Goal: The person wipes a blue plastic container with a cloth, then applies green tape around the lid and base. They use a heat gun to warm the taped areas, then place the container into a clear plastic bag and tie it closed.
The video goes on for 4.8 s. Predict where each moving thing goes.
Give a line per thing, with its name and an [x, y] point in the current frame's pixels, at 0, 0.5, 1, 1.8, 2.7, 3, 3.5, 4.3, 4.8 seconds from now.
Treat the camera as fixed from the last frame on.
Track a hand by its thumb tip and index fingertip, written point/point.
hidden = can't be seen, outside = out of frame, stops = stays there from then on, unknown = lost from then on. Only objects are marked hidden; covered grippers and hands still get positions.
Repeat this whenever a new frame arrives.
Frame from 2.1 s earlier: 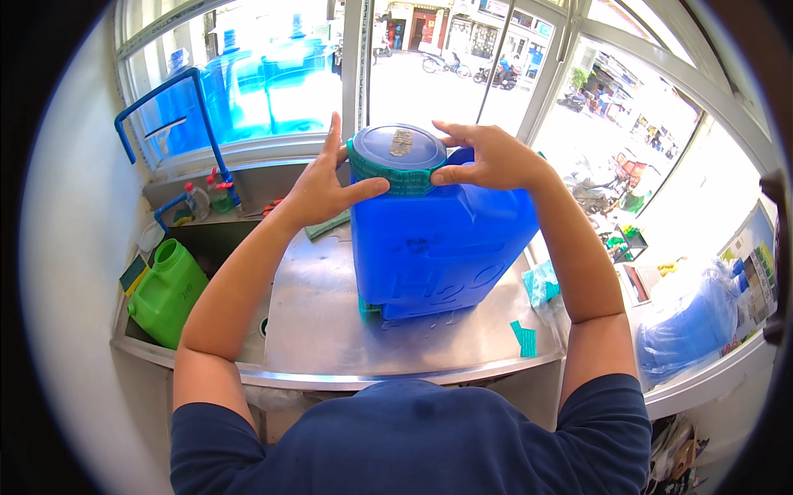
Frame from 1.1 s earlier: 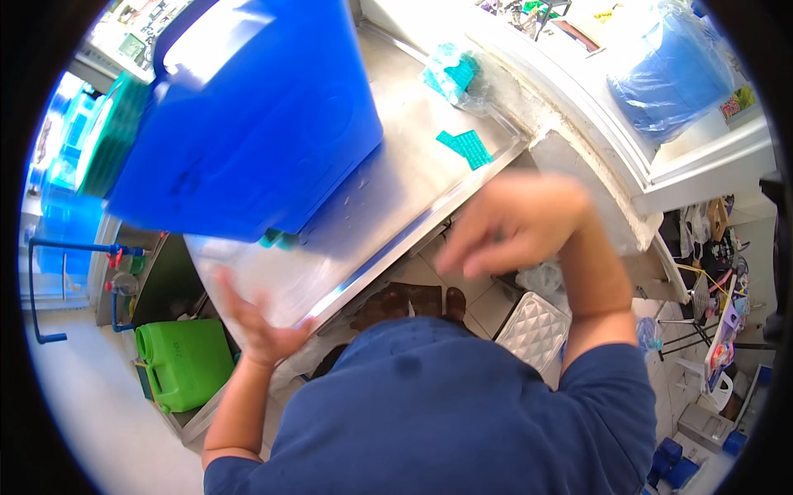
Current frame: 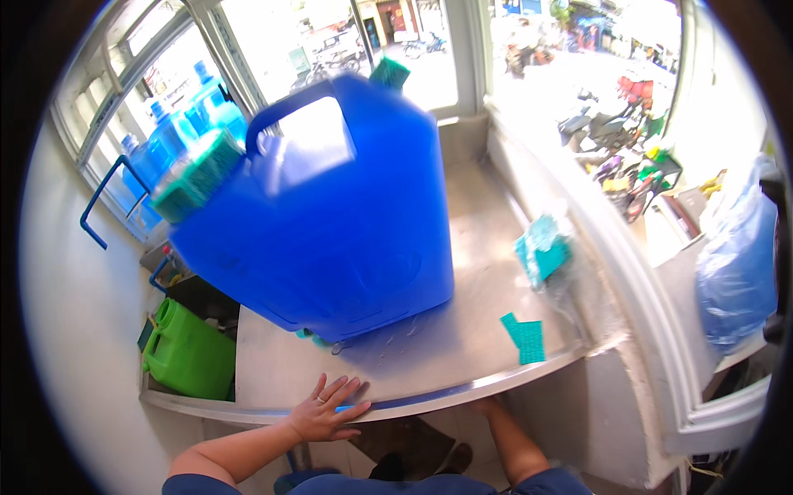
black heat gun: hidden [502, 453] [621, 432] outside outside outside outside [439, 446] [307, 409]
left hand: [357, 435]/[367, 406] [382, 319]/[341, 235] [431, 93]/[405, 87] [409, 98]/[383, 87] [406, 103]/[336, 59] [412, 103]/[361, 73] [147, 178]/[146, 149] [316, 301]/[329, 309] [319, 295]/[345, 309]
right hand: [457, 403]/[463, 379] [502, 486]/[516, 456] [569, 484]/[591, 466] outside/[623, 46] outside outside outside/[592, 17] outside/[446, 478] [317, 453]/[318, 435]

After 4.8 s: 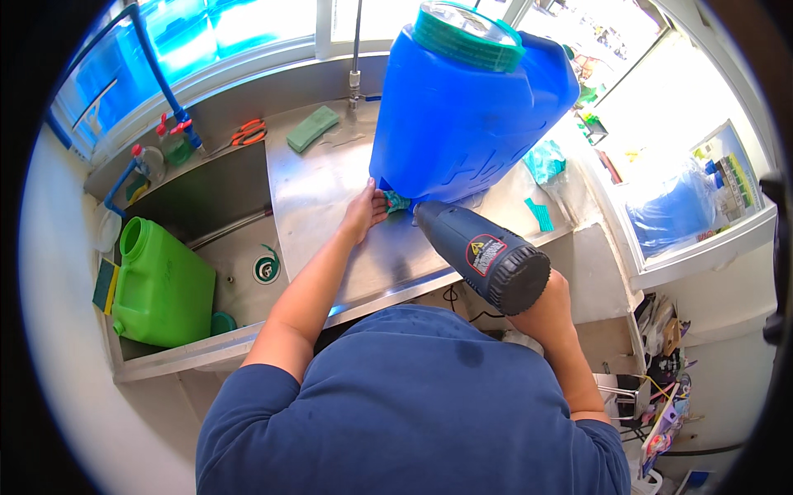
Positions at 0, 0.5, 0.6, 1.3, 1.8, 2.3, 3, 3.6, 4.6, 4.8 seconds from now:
black heat gun: [483, 254] [338, 183] [310, 177] [364, 177] [642, 155] [629, 24] outside outside outside outside
left hand: [370, 178]/[385, 195] [362, 179]/[368, 190] [348, 186]/[354, 195] [305, 159]/[315, 159] [474, 67]/outside [476, 64]/[356, 0] [481, 62]/outside [481, 67]/[373, 1] [461, 61]/[400, 29] [457, 60]/[391, 26]
right hand: [500, 289]/[507, 268] [388, 217]/[403, 185] [366, 209]/[377, 180] [415, 220]/[419, 177] [660, 184]/[651, 170] [662, 44]/[648, 62] outside unknown

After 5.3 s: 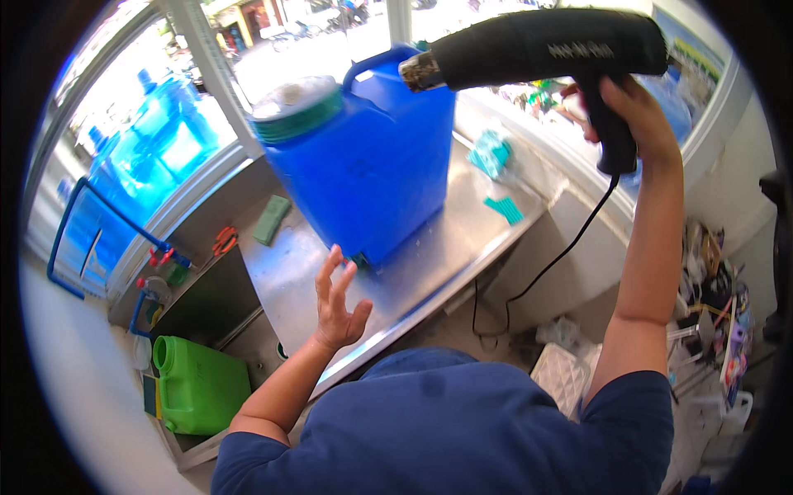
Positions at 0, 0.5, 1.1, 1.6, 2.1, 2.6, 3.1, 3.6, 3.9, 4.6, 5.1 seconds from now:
black heat gun: [551, 52] [504, 324] hidden hidden hidden hidden hidden hidden hidden hidden hidden
clear plastic bag: hidden hidden hidden hidden [350, 395] [338, 408] [444, 385] [605, 374] [622, 335] [656, 392] [680, 388]
left hand: [368, 298]/[350, 263] [409, 342]/[406, 302] [405, 362]/[387, 318] [413, 348]/[396, 309] [342, 419]/[330, 403] [332, 484]/[324, 476] [421, 450]/[409, 437] [546, 326]/[545, 321] [609, 375]/[605, 373] [677, 393]/[661, 388] [699, 370]/[696, 350]
right hand: [601, 96]/[579, 91] [501, 344]/[497, 345] [445, 312]/[447, 305] [435, 300]/[435, 294] [356, 393]/[359, 400] [361, 384]/[367, 388] [507, 358]/[510, 346] [669, 384]/[655, 374] [681, 374]/[669, 363] [648, 396]/[668, 381] [705, 399]/[703, 388]

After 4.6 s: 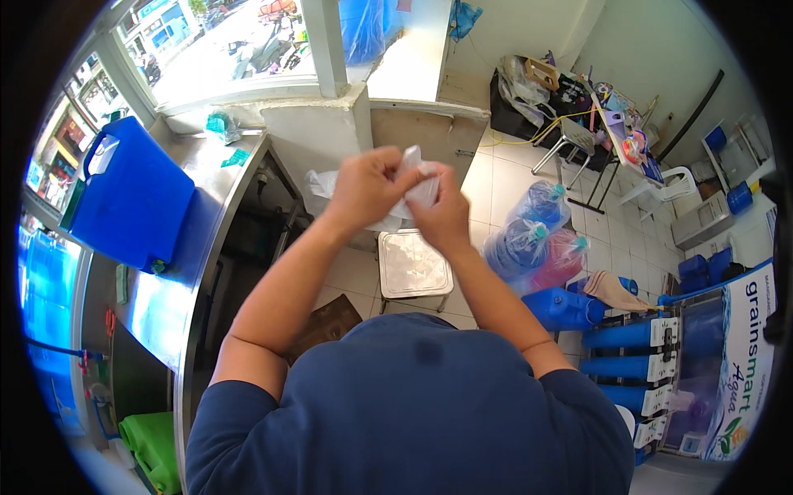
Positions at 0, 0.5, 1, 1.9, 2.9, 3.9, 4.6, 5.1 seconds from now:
clear plastic bag: [403, 188] [394, 158] [370, 162] [287, 219] [331, 235] [410, 193] [431, 96] [363, 141]
left hand: [418, 168]/[390, 179] [360, 120]/[353, 112] [325, 22]/[318, 34] [339, 199]/[347, 205] [240, 267]/[251, 266] [314, 161]/[310, 155] [283, 112]/[282, 108] [206, 162]/[214, 161]
right hand: [412, 200]/[432, 170] [484, 146]/[472, 140] [463, 147]/[481, 143] [343, 208]/[369, 203] [414, 180]/[424, 167] [506, 163]/[519, 161] [576, 145]/[587, 124] [517, 116]/[520, 108]

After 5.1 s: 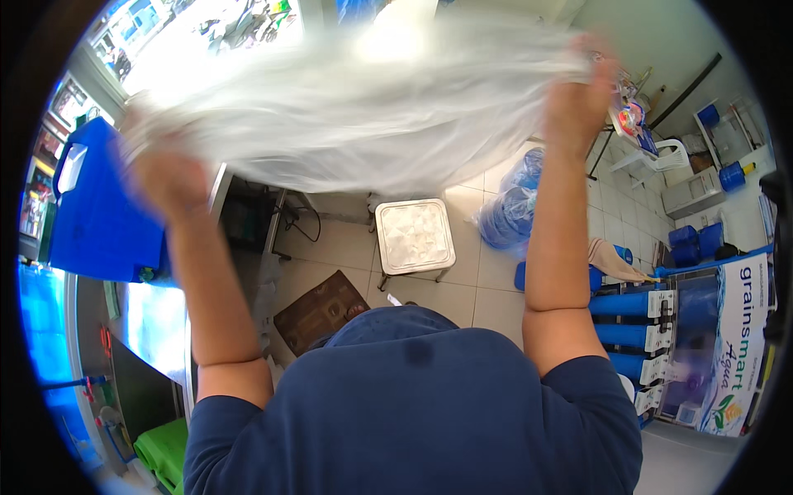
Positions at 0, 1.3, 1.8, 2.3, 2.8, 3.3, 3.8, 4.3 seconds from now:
clear plastic bag: [372, 118] [356, 248] [337, 257] [341, 247] [337, 251] [351, 251] [389, 229] [406, 216]
left hand: [187, 156]/[196, 152] [284, 303]/[269, 298] [240, 284]/[233, 283] [257, 292]/[252, 287] [242, 262]/[247, 253] [252, 236]/[259, 233] [288, 215]/[286, 205] [347, 243]/[342, 224]
right hand: [538, 93]/[540, 84] [456, 208]/[462, 200] [459, 235]/[456, 218] [474, 201]/[480, 207] [452, 230]/[455, 213] [456, 252]/[451, 219] [486, 235]/[481, 231] [464, 217]/[468, 197]

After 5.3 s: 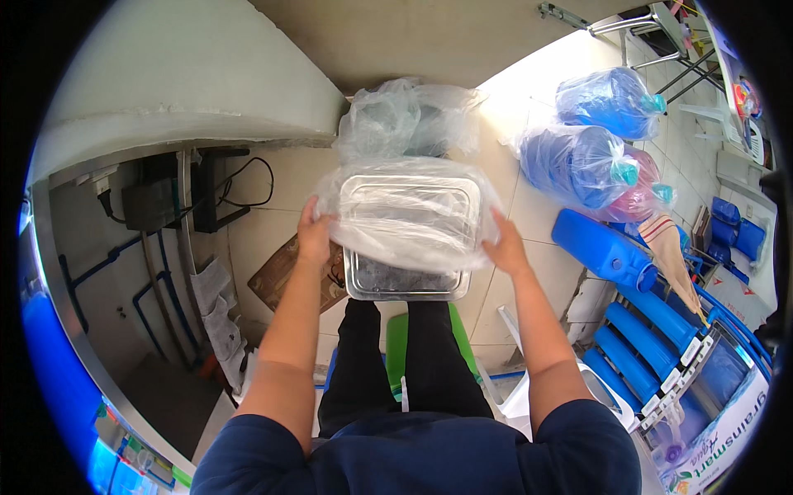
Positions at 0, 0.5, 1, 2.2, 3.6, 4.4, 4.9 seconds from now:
blue plastic water container: [56, 371] [56, 371] [56, 371] [56, 371] [56, 371] hidden [45, 333]
clear plastic bag: [409, 217] [405, 220] [406, 233] [406, 236] hidden hidden hidden
left hand: [332, 212]/[318, 196] [322, 256]/[321, 252] [378, 318]/[381, 292] [364, 270]/[365, 244] [89, 429]/[99, 450] unknown
right hand: [487, 243]/[494, 206] [490, 226]/[492, 200] [458, 280]/[460, 256] [465, 264]/[463, 246] unknown

